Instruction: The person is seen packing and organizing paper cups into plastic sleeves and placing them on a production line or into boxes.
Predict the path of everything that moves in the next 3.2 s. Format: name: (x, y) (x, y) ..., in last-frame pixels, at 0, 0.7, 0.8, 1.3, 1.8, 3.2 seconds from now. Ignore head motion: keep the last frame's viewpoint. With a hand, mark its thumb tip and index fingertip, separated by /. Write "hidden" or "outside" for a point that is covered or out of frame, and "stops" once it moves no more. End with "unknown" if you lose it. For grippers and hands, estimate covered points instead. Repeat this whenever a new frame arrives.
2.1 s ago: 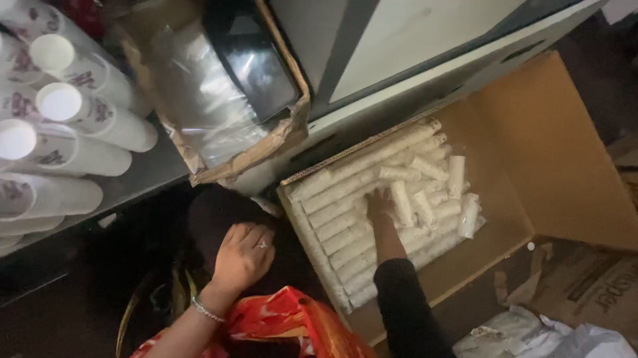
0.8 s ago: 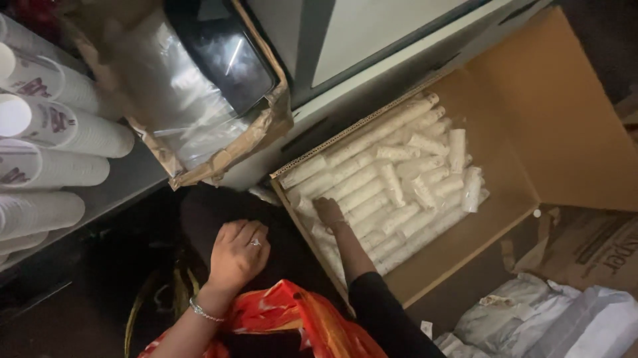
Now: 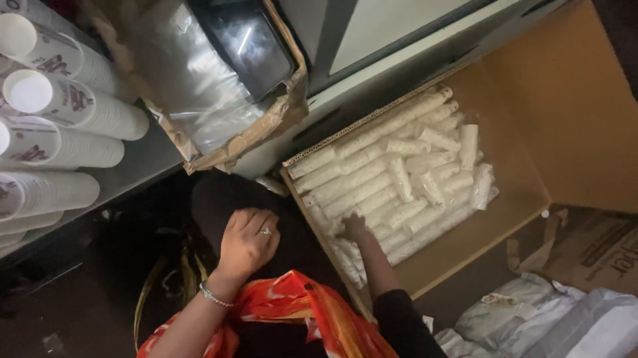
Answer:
plastic-wrapped pack of cups: (401, 179) (401, 172) (401, 173) (358, 227) stops
right hand: (334, 229)/(340, 217) (391, 177)/(402, 172) (393, 179)/(406, 174) (354, 224)/(352, 213) (373, 202)/(392, 198) (413, 222)/(415, 209)

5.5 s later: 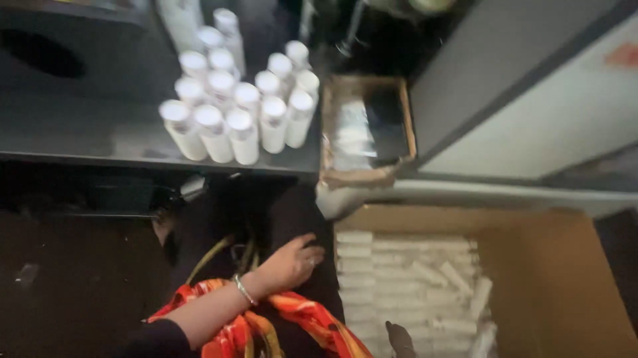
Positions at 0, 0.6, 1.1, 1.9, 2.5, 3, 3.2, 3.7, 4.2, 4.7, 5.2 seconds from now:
stack of white paper cups: (273, 127) (273, 127) (273, 127) (273, 127) (273, 127) (273, 127) (273, 127) (269, 208) (262, 239) (368, 247) hidden
clear plastic sleeve: hidden (343, 116) (305, 150) (258, 243) (267, 239) (280, 228) (283, 214) (275, 212) (267, 239) (371, 248) hidden
left hand: (309, 267)/(317, 258) (267, 274)/(270, 276) (262, 209)/(272, 221) (259, 221)/(257, 221) (258, 226)/(252, 205) (277, 234)/(268, 237) (268, 221)/(263, 223) (253, 210)/(253, 207) (260, 207)/(266, 202) (284, 226)/(287, 224) (270, 226)/(274, 229)

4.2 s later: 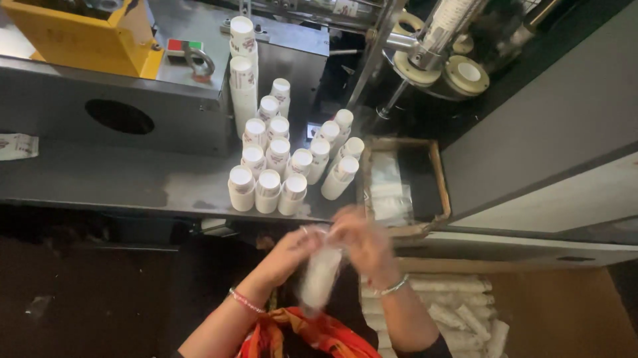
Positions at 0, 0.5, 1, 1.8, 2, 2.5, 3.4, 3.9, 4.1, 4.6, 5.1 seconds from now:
stack of white paper cups: (320, 276) (410, 304) hidden hidden hidden hidden hidden hidden hidden hidden hidden
stack of white paper cups: (340, 177) (340, 177) (340, 177) (340, 177) (340, 177) (304, 214) (308, 210) (308, 210) (308, 210) (318, 246) (318, 287)
clear plastic sleeve: (320, 273) (410, 304) hidden hidden hidden hidden hidden hidden hidden hidden hidden
clear plastic sleeve: hidden hidden (381, 189) (363, 250) (343, 270) (321, 292) (332, 285) (348, 263) (348, 264) (321, 249) (323, 283)
left hand: (319, 238)/(324, 234) (334, 260)/(335, 258) (318, 255)/(320, 258) (335, 226)/(341, 238) (333, 254)/(335, 253) (317, 280)/(316, 281) (325, 272)/(317, 274) (316, 268)/(312, 241) (331, 277)/(330, 261) (302, 239)/(305, 241) (322, 252)/(328, 245)
right hand: (332, 239)/(331, 236) (390, 280)/(396, 273) (382, 219)/(378, 210) (367, 256)/(359, 259) (352, 265)/(346, 269) (322, 215)/(332, 199) (328, 257)/(331, 258) (336, 230)/(343, 233) (338, 227)/(343, 230) (323, 227)/(325, 218) (331, 238)/(330, 235)

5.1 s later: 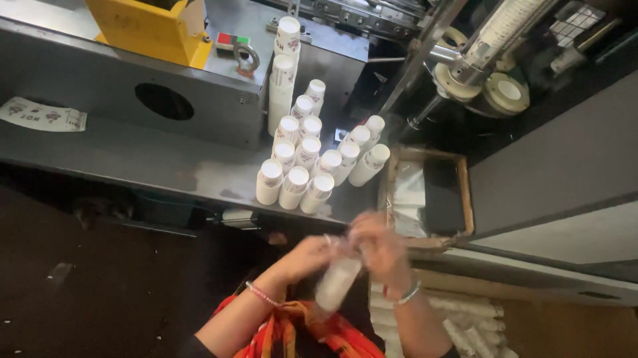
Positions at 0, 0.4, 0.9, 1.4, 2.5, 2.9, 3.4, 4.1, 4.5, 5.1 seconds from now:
stack of white paper cups: (338, 281) (352, 305) hidden hidden hidden hidden hidden hidden hidden hidden
stack of white paper cups: (370, 164) (370, 164) (370, 164) (370, 164) (353, 195) (338, 203) (338, 203) (342, 212) (330, 243) (344, 291)
clear plastic sleeve: (338, 278) (351, 303) hidden hidden hidden hidden hidden hidden hidden hidden
clear plastic sleeve: hidden hidden hidden (400, 202) (341, 287) (351, 279) (339, 289) (354, 216) (335, 260) (352, 272)
left hand: (339, 249)/(344, 243) (363, 292)/(362, 276) (337, 263)/(339, 258) (326, 255)/(327, 255) (334, 260)/(329, 260) (337, 252)/(348, 241) (333, 257)/(328, 267) (325, 216)/(327, 216) (316, 223)/(317, 219) (355, 272)/(353, 253)
right hand: (353, 235)/(353, 233) (370, 296)/(381, 292) (411, 248)/(408, 249) (400, 191)/(398, 183) (363, 196)/(374, 190) (354, 247)/(353, 232) (340, 261)/(344, 260) (346, 200)/(345, 200) (337, 210)/(339, 206) (385, 220)/(386, 221)

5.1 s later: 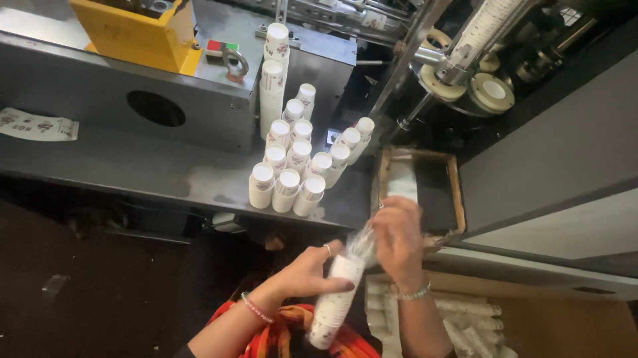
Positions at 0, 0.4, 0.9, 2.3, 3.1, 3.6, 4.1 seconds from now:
clear plastic sleeve: hidden hidden (402, 190) (355, 270) (358, 284) (344, 275) (340, 276)
left hand: (347, 279)/(346, 259) (347, 267)/(348, 262) (337, 263)/(337, 263) (337, 243)/(346, 248) (336, 250)/(335, 244) (329, 250)/(332, 247) (321, 246)/(325, 250)
right hand: (374, 226)/(375, 226) (397, 295)/(404, 287) (395, 199)/(393, 191) (370, 261)/(369, 259) (391, 238)/(361, 247) (360, 273)/(351, 271) (352, 242)/(348, 249)

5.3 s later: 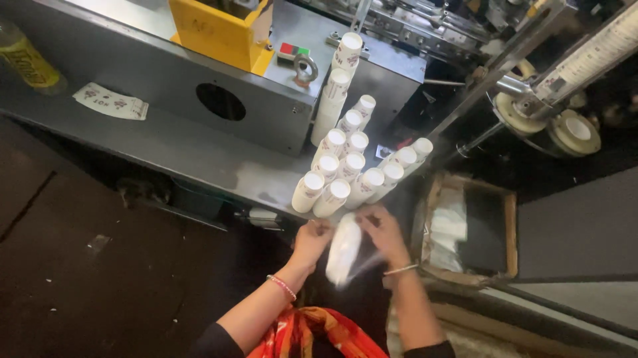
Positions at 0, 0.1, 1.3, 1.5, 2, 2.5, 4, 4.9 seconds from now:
stack of white paper cups: (364, 187) (364, 187) (364, 187) (361, 180) (352, 207) (352, 207) (352, 207) (352, 224)
clear plastic sleeve: (344, 259) (351, 271) hidden hidden hidden hidden hidden hidden
clear plastic sleeve: hidden hidden hidden hidden (435, 221) (437, 221) (382, 290) (392, 216)
left hand: (334, 231)/(335, 226) (342, 231)/(343, 225) (330, 216)/(333, 213) (315, 224)/(322, 214) (301, 219)/(298, 221) (330, 237)/(333, 234) (366, 287)/(360, 282) (334, 221)/(336, 220)
right hand: (359, 222)/(359, 219) (363, 223)/(364, 219) (377, 194)/(381, 183) (359, 186)/(364, 173) (437, 208)/(435, 202) (443, 216)/(442, 210) (361, 253)/(362, 258) (364, 218)/(361, 210)

